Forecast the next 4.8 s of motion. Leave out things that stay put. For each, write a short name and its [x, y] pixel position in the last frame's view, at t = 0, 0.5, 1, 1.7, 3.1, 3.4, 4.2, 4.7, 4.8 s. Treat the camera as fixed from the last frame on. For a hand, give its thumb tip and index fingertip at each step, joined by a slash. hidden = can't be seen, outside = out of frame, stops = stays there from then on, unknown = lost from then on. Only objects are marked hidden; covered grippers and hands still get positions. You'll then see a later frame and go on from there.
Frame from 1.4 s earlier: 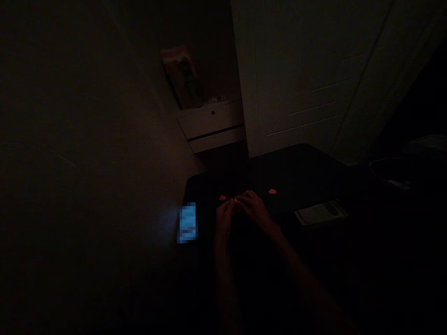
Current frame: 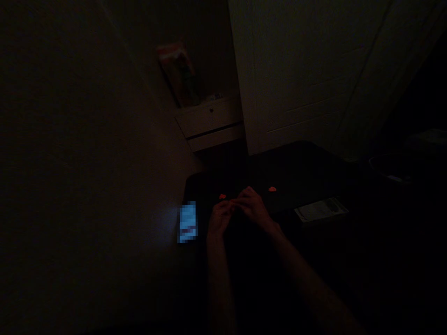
left hand: [233, 204]/[230, 204] [229, 197]/[233, 197] [228, 195]/[235, 199] [231, 199]/[231, 200] stops

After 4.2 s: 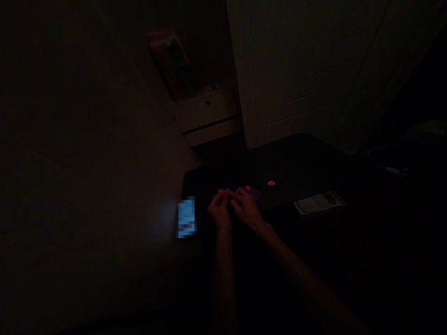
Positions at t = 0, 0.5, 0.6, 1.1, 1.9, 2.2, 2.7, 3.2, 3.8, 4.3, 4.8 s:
small orange folded paper piece: [228, 191] [229, 193] [231, 194] [232, 195] [234, 196] [234, 197] [232, 195] [232, 196] [233, 198] [232, 198] [233, 195]
left hand: [227, 193]/[224, 192] [229, 193]/[227, 193] [229, 193]/[227, 194] [232, 195]/[232, 195] [233, 198]/[232, 198] [233, 198]/[232, 198] [231, 196]/[230, 196] [230, 196]/[230, 196] [233, 199]/[233, 200] [232, 200]/[231, 202] [229, 195]/[230, 195]
right hand: [232, 200]/[223, 191] [232, 195]/[228, 193] [232, 194]/[229, 194] [236, 196]/[232, 195] [235, 199]/[231, 197] [235, 199]/[232, 199] [233, 199]/[228, 196] [234, 198]/[230, 197] [235, 200]/[232, 199] [233, 199]/[232, 201] [235, 196]/[232, 195]

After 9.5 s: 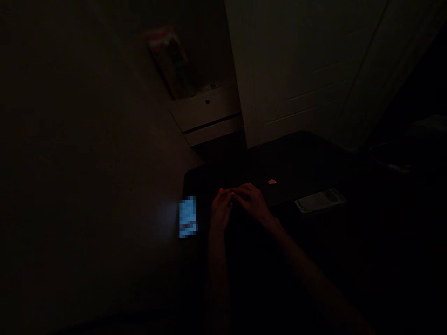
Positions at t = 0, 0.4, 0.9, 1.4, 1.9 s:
right hand: [233, 194]/[229, 191] [236, 193]/[230, 190] [235, 196]/[234, 196] [237, 193]/[235, 191] [237, 198]/[238, 200]

